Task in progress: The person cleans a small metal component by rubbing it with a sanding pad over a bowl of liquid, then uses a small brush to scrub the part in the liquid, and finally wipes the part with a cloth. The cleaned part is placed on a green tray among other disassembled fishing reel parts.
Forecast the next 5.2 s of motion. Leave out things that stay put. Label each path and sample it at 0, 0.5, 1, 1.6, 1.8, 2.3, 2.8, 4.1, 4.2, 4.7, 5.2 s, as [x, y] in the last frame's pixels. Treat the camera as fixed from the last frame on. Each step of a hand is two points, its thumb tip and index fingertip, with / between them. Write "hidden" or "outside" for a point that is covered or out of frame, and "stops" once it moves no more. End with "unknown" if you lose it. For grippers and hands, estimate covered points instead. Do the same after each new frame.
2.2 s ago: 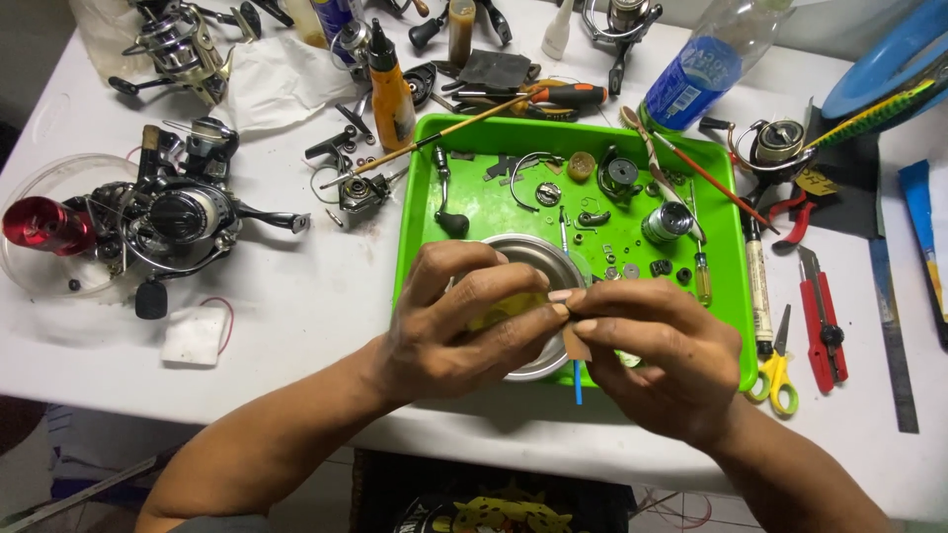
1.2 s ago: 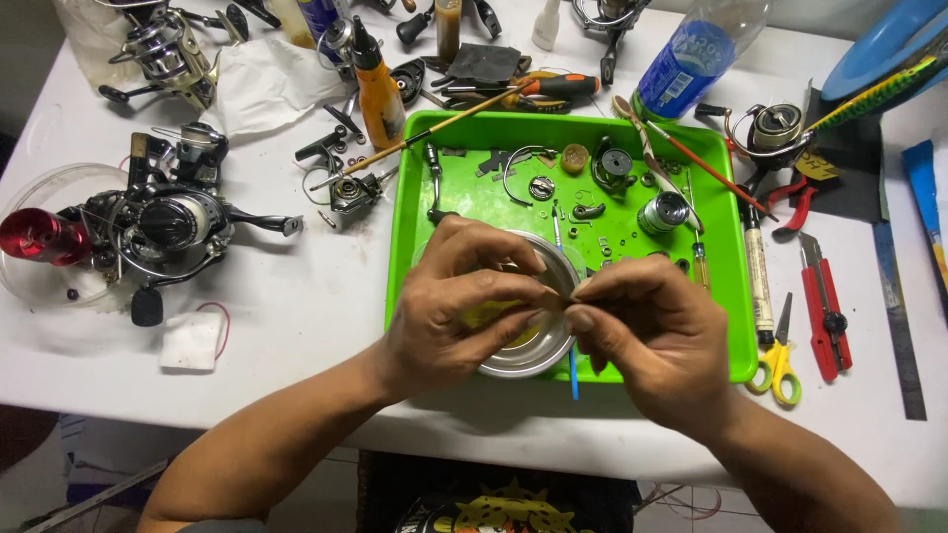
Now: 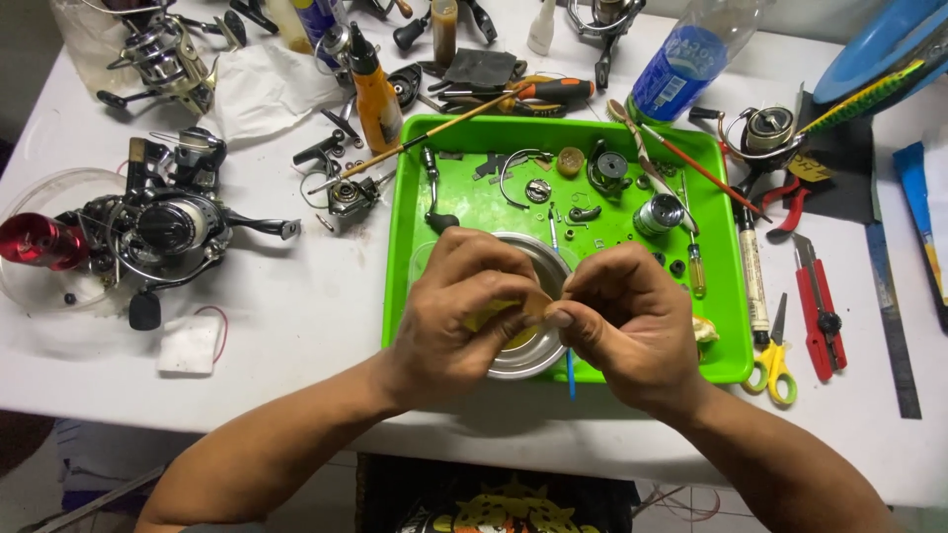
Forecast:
small brown piece of sandpaper: [539, 303] [562, 295] [563, 310] [558, 298] [569, 296] [559, 299] [556, 303] [566, 310] [566, 308] [565, 310] [565, 317]
right hand: [558, 317]/[574, 292] [580, 311]/[573, 282] [578, 328]/[580, 302] [566, 311]/[580, 296] [579, 308]/[592, 294] [565, 316]/[582, 300] [566, 317]/[583, 303] [570, 327]/[577, 311] stops

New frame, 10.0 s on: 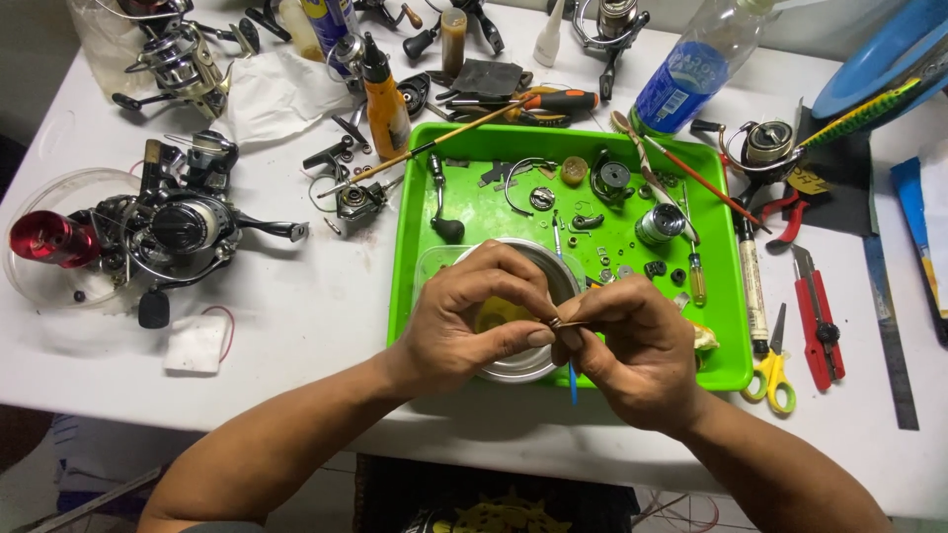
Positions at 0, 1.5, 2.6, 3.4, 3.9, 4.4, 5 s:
small brown piece of sandpaper: [567, 326] [562, 313] [563, 313] [566, 315] [569, 322] [568, 322] [595, 324]
left hand: [550, 334]/[549, 310] [545, 307]/[547, 297] [545, 310]/[546, 298] [541, 314]/[548, 300] [546, 317]/[551, 306] [549, 322]/[551, 309] [548, 309]/[549, 299]
right hand: [566, 333]/[572, 319] [563, 306]/[566, 305] [559, 309]/[566, 305] [565, 315]/[574, 308] [569, 316]/[577, 307] [570, 311]/[574, 306] [597, 312]/[601, 307]

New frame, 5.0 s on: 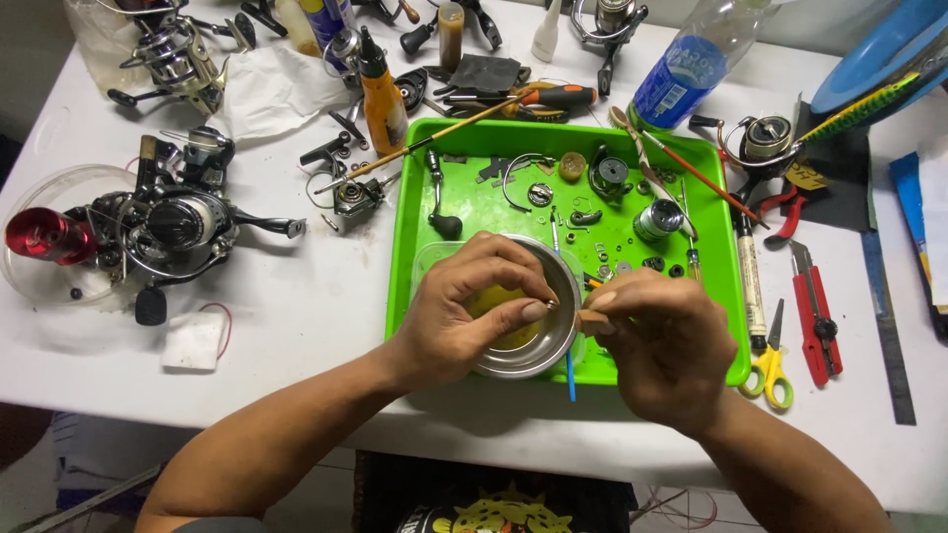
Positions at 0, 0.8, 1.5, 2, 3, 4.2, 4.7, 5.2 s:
small brown piece of sandpaper: [592, 320] [563, 305] [563, 298] [559, 312] [558, 303] stops
right hand: [594, 307]/[598, 302] [560, 313]/[554, 286] [571, 298]/[573, 289] [570, 297]/[557, 303] [565, 287]/[551, 290] [557, 293]/[545, 293] [562, 295]/[556, 286] [562, 300]/[552, 291]

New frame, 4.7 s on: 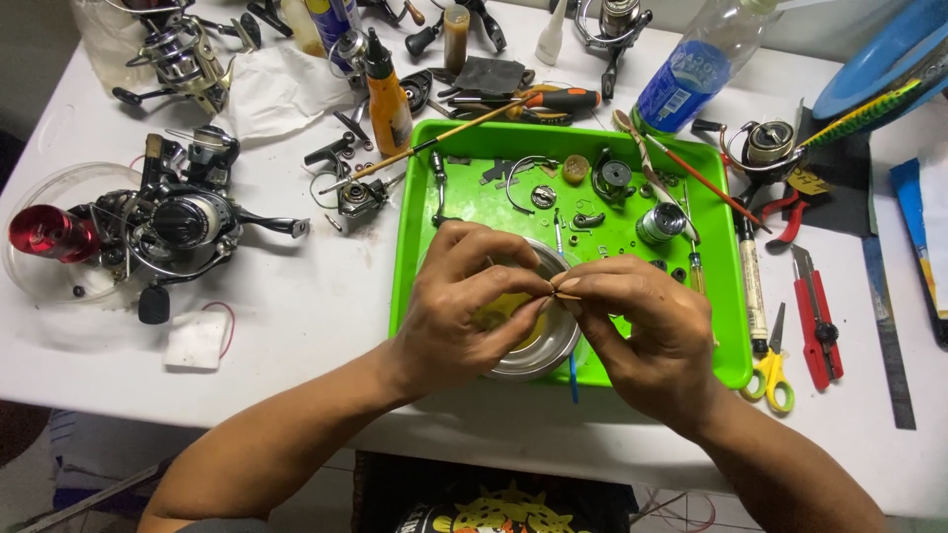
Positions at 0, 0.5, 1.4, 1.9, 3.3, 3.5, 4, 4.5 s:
small brown piece of sandpaper: [566, 298] [565, 304] [572, 305] [569, 313] [563, 322] [562, 321] [557, 325] [555, 326]
right hand: [567, 296]/[561, 287] [566, 301]/[557, 292] [567, 301]/[565, 292] [576, 320]/[573, 304] [573, 325]/[566, 318] [572, 322]/[563, 315] [564, 328]/[557, 317] [562, 326]/[555, 320]

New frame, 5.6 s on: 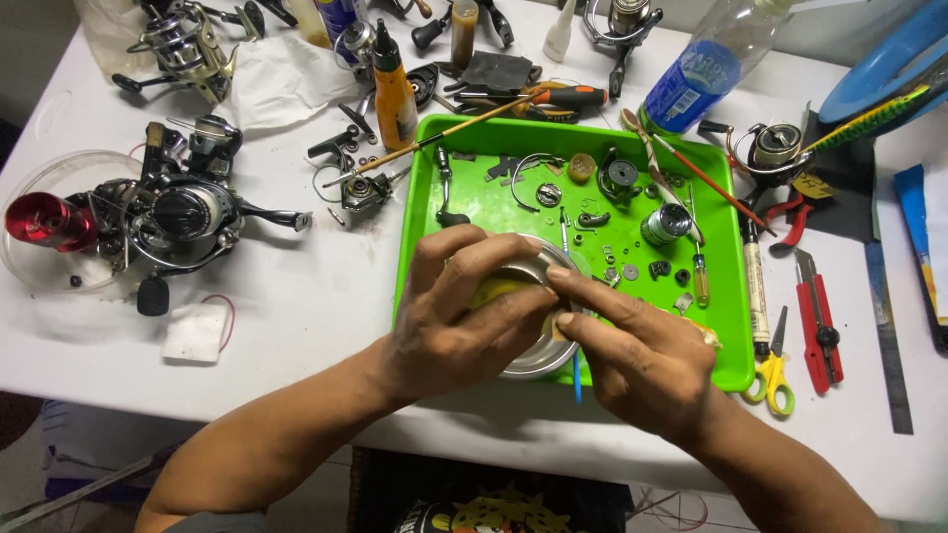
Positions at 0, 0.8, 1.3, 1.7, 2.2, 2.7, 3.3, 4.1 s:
small brown piece of sandpaper: [560, 329] [560, 327] [562, 318] [561, 323] [562, 318] [572, 286] [576, 314] [584, 322]
right hand: [569, 324]/[560, 320] [570, 331]/[562, 318] [566, 320]/[564, 306] [566, 329]/[564, 314] [565, 321]/[567, 307] [582, 293]/[576, 287] [601, 319]/[617, 306] [592, 318]/[609, 309]

